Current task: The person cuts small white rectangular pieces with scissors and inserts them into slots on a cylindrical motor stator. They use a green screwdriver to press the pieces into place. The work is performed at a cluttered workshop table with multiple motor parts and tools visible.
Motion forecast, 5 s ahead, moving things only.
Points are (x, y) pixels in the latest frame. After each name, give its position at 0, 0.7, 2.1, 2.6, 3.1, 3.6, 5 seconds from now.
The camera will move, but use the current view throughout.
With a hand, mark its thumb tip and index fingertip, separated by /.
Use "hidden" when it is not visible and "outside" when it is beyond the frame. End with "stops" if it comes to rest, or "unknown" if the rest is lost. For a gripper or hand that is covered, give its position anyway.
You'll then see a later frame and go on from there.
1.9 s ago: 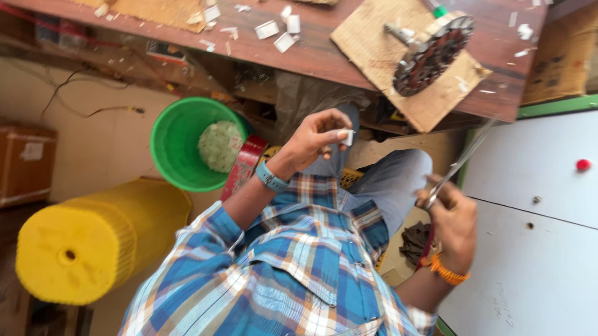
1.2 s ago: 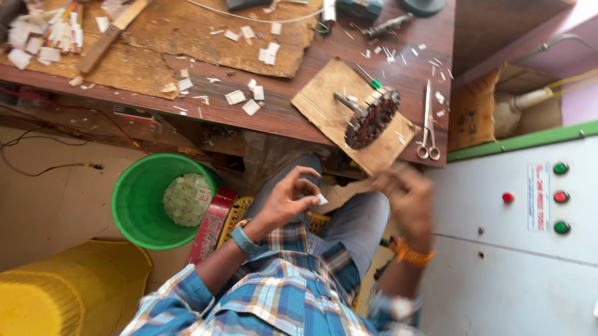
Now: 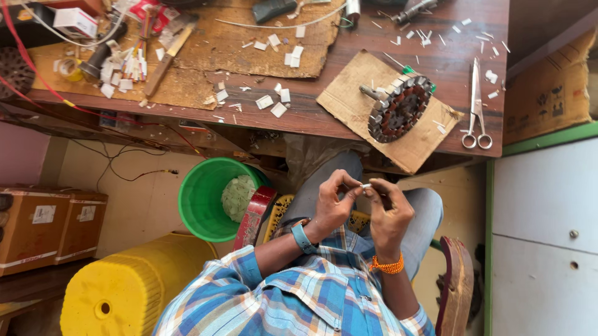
round motor stator with shaft: (399, 108) (399, 108) (388, 100) (379, 100) (376, 97) (382, 93) (395, 79)
small white rectangular piece: (365, 187) hidden (441, 85) (379, 97) (384, 93) (389, 90) hidden
left hand: (361, 187)/(356, 187) (355, 220)/(352, 210) (389, 104)/(381, 70) (381, 115)/(371, 74) (383, 112)/(374, 69) (383, 117)/(377, 79) (301, 28)/(294, 16)
right hand: (368, 188)/(374, 182) (364, 206)/(367, 206) (441, 86)/(442, 92) (384, 97)/(385, 92) (379, 91)/(381, 87) (389, 90)/(398, 82) (415, 73)/(413, 58)

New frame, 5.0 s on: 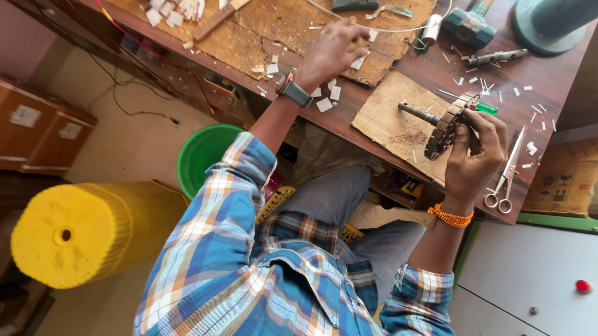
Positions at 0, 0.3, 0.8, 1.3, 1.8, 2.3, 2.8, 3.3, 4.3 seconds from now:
steel scissors: (508, 174) (508, 174) (508, 174) (508, 174) (508, 174) (508, 174) (508, 174) (508, 174) (511, 189)
round motor stator with shaft: (450, 126) (477, 156) (452, 175) stops
small white rectangular piece: hidden hidden (355, 69) (362, 128) (369, 186) (362, 194) (369, 190) (371, 191) (360, 178)
left hand: (375, 44)/(373, 31) (379, 61)/(382, 48) (364, 73)/(365, 53) (362, 125)/(370, 105) (368, 182)/(384, 165) (367, 191)/(373, 181) (367, 193)/(373, 184) (366, 197)/(372, 185) (360, 182)/(360, 175)
right hand: (463, 124)/(467, 111) (471, 130)/(471, 122) (501, 165)/(500, 157) (410, 183)/(403, 175) (372, 190)/(374, 182) (363, 194)/(367, 194) (365, 193)/(372, 195) (370, 192)/(378, 195) (502, 220)/(513, 222)

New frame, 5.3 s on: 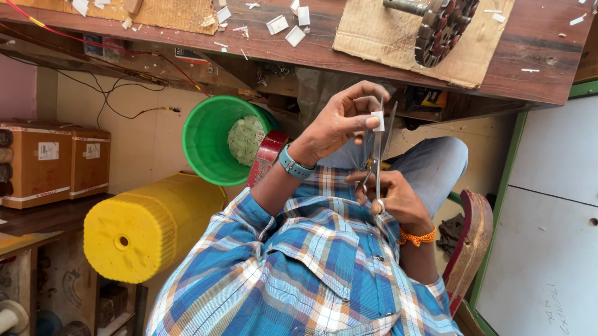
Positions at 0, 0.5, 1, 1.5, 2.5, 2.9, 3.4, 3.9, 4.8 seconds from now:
steel scissors: (377, 157) (375, 153) (367, 163) (517, 127) (516, 35) stops
round motor stator with shaft: (445, 25) (445, 25) (445, 25) (445, 25) (445, 25) (445, 25) (445, 25) (445, 25) (405, 14)
small white rectangular piece: (377, 121) (371, 114) (359, 129) (364, 116) (414, 136) (416, 131) (413, 144) (454, 90) hidden
left hand: (375, 120)/(382, 104) (369, 113)/(378, 109) (359, 125)/(365, 121) (362, 114)/(370, 104) (405, 136)/(404, 131) (412, 141)/(421, 125) (414, 145)/(398, 140) (411, 83)/(405, 68) (423, 39)/(415, 2)
right hand: (365, 210)/(350, 181) (368, 203)/(353, 178) (359, 208)/(352, 192) (477, 161)/(481, 139) (415, 137)/(426, 132) (419, 130)/(425, 132) (414, 150)/(426, 136) (452, 94)/(458, 98) (428, 10)/(433, 1)

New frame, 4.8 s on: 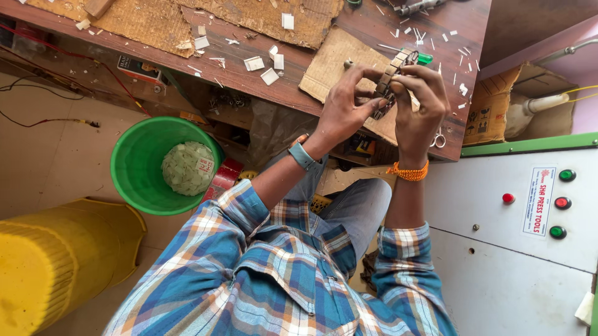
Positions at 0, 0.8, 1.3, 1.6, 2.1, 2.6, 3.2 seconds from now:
left hand: (384, 101)/(381, 73) (385, 102)/(380, 64) (382, 100)/(365, 62) (381, 99)/(378, 80) (381, 103)/(368, 80) (376, 104)/(370, 95) (375, 106)/(373, 82)
right hand: (393, 81)/(397, 76) (391, 74)/(402, 60) (388, 100)/(422, 44) (363, 116)/(419, 48) (361, 114)/(420, 52) stops

